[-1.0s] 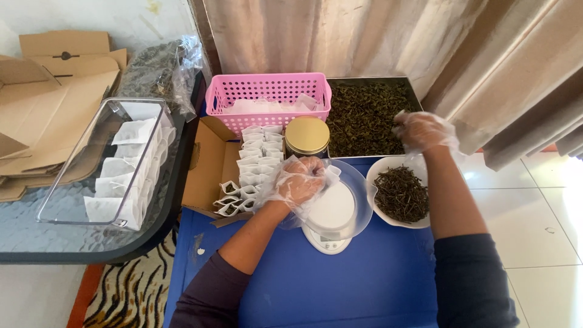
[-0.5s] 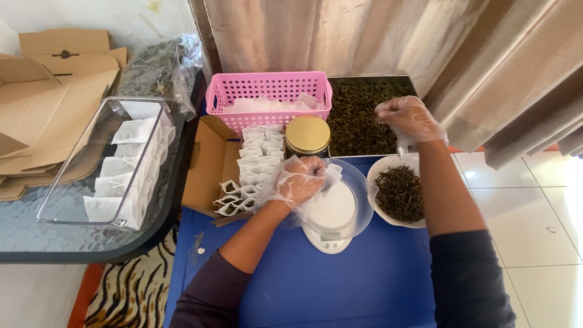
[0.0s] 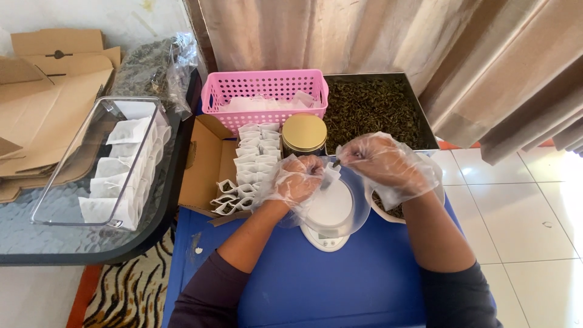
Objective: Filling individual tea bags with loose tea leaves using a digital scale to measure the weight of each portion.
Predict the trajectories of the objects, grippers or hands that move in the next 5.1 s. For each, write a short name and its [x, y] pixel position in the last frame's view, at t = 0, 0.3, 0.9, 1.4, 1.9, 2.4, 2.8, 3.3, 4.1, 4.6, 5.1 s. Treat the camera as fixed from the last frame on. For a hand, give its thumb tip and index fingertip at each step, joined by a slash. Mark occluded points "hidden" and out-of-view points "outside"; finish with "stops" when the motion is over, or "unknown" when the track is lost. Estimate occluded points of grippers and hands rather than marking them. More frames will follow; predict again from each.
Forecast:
pinch of dried tea leaves: hidden hidden hidden hidden hidden hidden hidden hidden [382, 125] [347, 159] [333, 164]
right hand: [344, 154]/[340, 159] [340, 165]/[338, 169] [333, 175]/[330, 169] [327, 171]/[334, 165] [328, 173]/[329, 169] [326, 166]/[330, 167] [335, 166]/[333, 166] [396, 123]/[396, 121] [377, 125]/[377, 119] [346, 150]/[345, 153] [338, 162]/[341, 171]

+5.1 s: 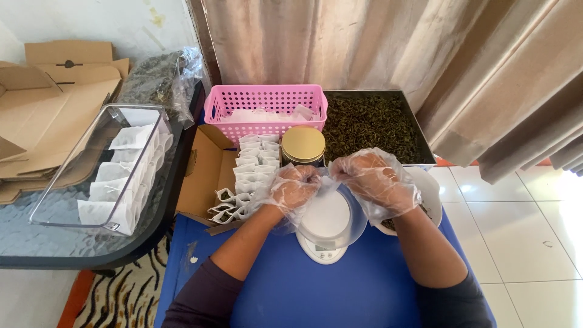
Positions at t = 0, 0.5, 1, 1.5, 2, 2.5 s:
right hand: [337, 173]/[340, 182] [342, 180]/[336, 179] [319, 196]/[335, 179] [334, 198]/[345, 196] [346, 163]/[341, 168] [392, 133]/[397, 137]

